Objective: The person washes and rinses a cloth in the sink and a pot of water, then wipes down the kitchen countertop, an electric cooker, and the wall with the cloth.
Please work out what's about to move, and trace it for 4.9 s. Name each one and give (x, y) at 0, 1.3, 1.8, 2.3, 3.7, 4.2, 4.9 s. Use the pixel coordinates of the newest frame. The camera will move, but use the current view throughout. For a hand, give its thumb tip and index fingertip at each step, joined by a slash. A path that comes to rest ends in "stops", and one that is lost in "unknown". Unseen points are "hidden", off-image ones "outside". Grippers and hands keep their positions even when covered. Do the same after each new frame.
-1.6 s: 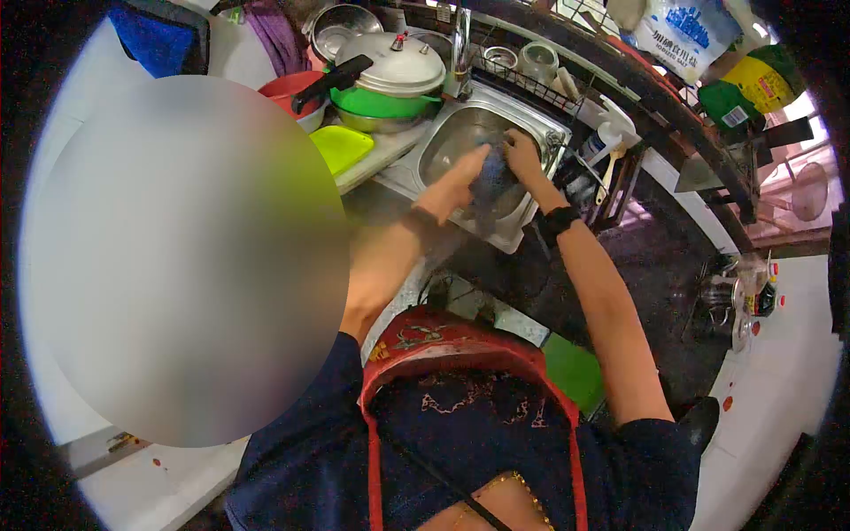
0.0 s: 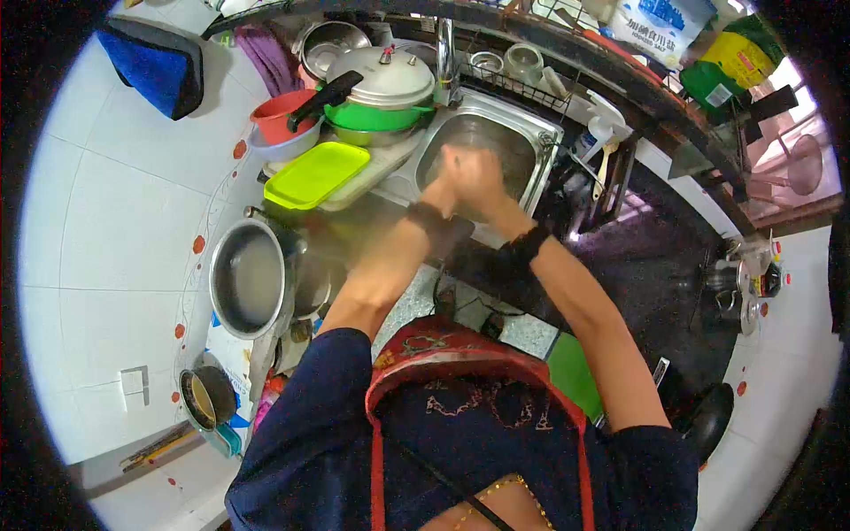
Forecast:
blue-grey cloth: hidden (467, 178) (485, 186) hidden (469, 175) (471, 167) (448, 158)
left hand: (478, 146)/(487, 152) (472, 146)/(485, 150) (491, 154)/(501, 152) (489, 175)/(493, 172) (460, 136)/(474, 140) (462, 142)/(475, 153) (450, 144)/(462, 145)
right hand: (452, 144)/(458, 153) (449, 144)/(454, 146) (476, 134)/(480, 139) (454, 149)/(463, 152) (460, 133)/(466, 133) (469, 131)/(467, 129) (438, 157)/(441, 142)

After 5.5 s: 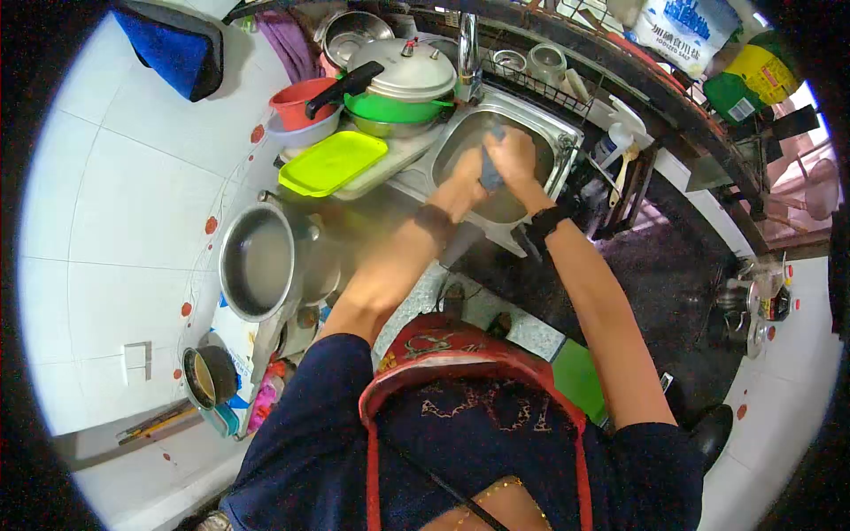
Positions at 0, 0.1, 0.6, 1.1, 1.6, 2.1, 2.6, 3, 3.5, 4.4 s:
blue-grey cloth: (490, 166) (485, 160) (469, 154) (483, 173) (491, 168) (491, 181) (490, 192) (489, 189) (504, 173) (490, 182)
left hand: (486, 141)/(496, 144) (484, 141)/(494, 142) (480, 147)/(489, 152) (502, 143)/(499, 143) (458, 123)/(470, 126) (473, 132)/(489, 138) (480, 140)/(492, 148) (451, 120)/(483, 132) (466, 172)/(466, 177) (473, 136)/(490, 139)
right hand: (484, 132)/(493, 131) (473, 140)/(482, 138) (463, 149)/(473, 147) (497, 146)/(497, 141) (494, 134)/(488, 123) (448, 150)/(456, 153) (475, 130)/(489, 139) (486, 151)/(484, 151) (544, 106)/(528, 103) (467, 128)/(477, 139)

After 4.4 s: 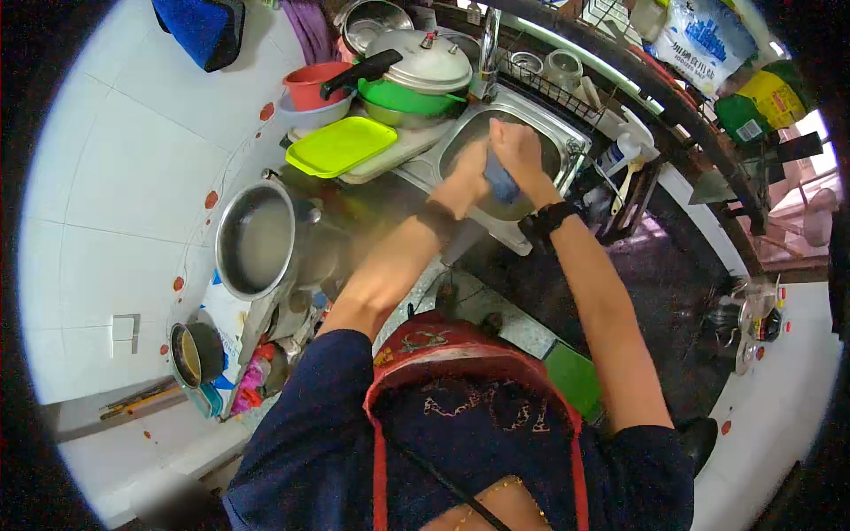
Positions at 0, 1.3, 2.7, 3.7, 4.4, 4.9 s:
blue-grey cloth: (499, 178) (505, 168) (489, 196) (490, 187) (491, 176) (502, 164)
left hand: (486, 131)/(503, 136) (470, 124)/(478, 141) (481, 139)/(491, 144) (494, 149)/(504, 157) (446, 152)/(448, 155) (471, 151)/(474, 148)
right hand: (483, 122)/(491, 134) (514, 169)/(511, 167) (469, 127)/(478, 142) (482, 120)/(490, 136) (539, 144)/(536, 131) (535, 133)/(529, 127)

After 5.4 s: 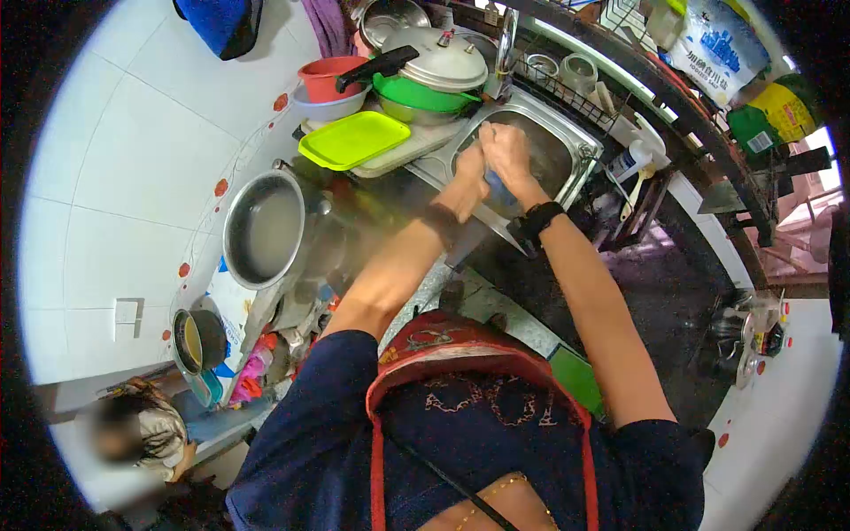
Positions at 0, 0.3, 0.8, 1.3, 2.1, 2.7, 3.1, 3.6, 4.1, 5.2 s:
blue-grey cloth: (494, 182) (498, 181) (504, 179) (522, 176) (499, 175) (505, 173) (515, 176) (518, 171) (485, 162) (500, 181)
left hand: (493, 147)/(494, 145) (498, 139)/(507, 146) (503, 137)/(515, 143) (504, 144)/(503, 156) (489, 133)/(501, 136) (486, 121)/(506, 136) (502, 147)/(506, 161) (486, 138)/(497, 145) (494, 142)/(505, 148) (454, 153)/(465, 156)
right hand: (479, 122)/(484, 134) (473, 130)/(482, 139) (505, 131)/(510, 141) (522, 133)/(515, 131) (490, 127)/(495, 140) (509, 128)/(504, 139) (510, 147)/(506, 136) (542, 132)/(537, 129) (486, 144)/(489, 151) (506, 194)/(513, 192)

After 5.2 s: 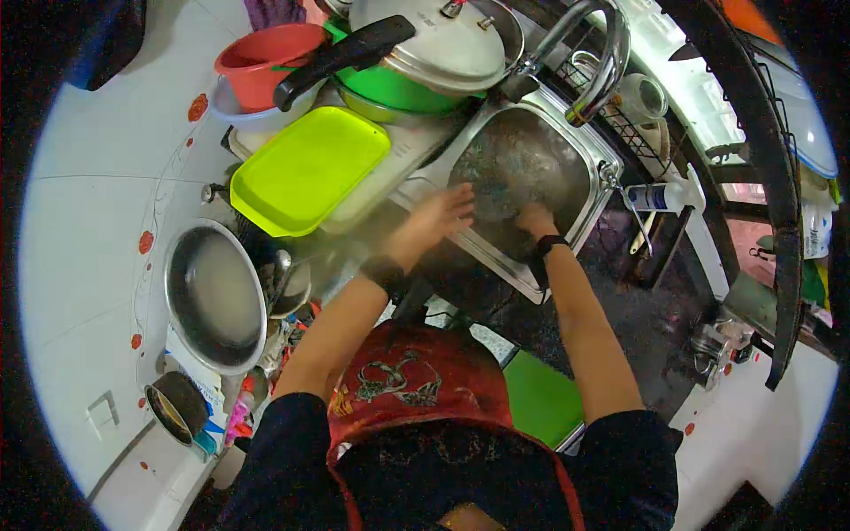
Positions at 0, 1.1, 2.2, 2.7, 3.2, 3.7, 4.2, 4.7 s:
blue-grey cloth: (502, 199) (500, 211) (505, 205) (503, 200) (500, 205) (513, 223) (552, 217) (583, 214)
left hand: (459, 184)/(470, 182) (502, 187)/(510, 188) (496, 181)/(506, 188) (506, 190)/(509, 183) (503, 181)/(511, 182) (500, 177)/(507, 181) (502, 189)/(499, 186) (558, 197)/(570, 205)
right hand: (511, 219)/(517, 212) (507, 184)/(510, 198) (502, 209)/(503, 199) (510, 183)/(512, 176) (519, 177)/(517, 167) (520, 173)/(518, 178) (606, 200)/(600, 194) (624, 242)/(621, 218)

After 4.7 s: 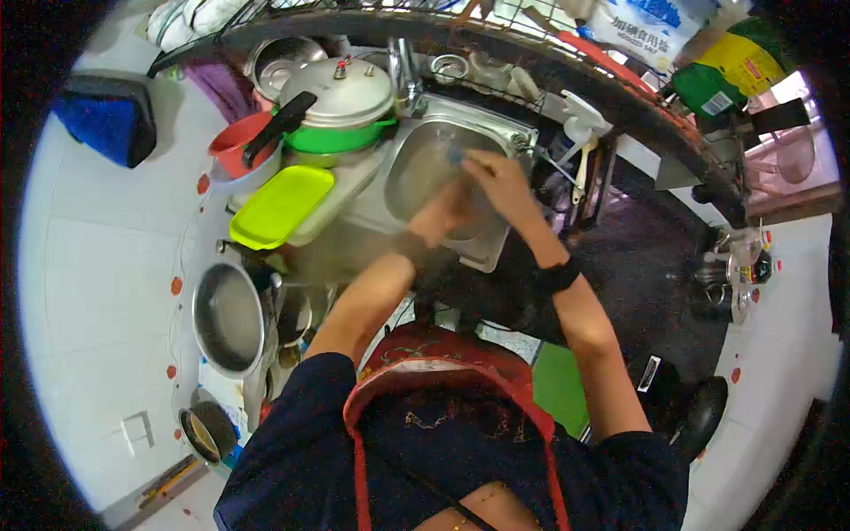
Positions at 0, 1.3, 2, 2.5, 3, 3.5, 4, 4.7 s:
blue-grey cloth: (465, 170) (545, 157) (549, 156) (540, 159) (544, 162) (534, 164) (532, 170) (503, 162)
left hand: (460, 173)/(478, 176) (536, 125)/(552, 129) (541, 129)/(558, 137) (533, 128)/(552, 132) (537, 131)/(557, 136) (529, 134)/(547, 135) (527, 141)/(546, 141) (486, 136)/(510, 133)
right hand: (469, 163)/(468, 150) (587, 115)/(599, 104) (582, 127)/(594, 117) (569, 137)/(577, 134) (566, 135)/(575, 132) (568, 139)/(573, 135) (567, 140)/(574, 128) (580, 144)/(585, 142)

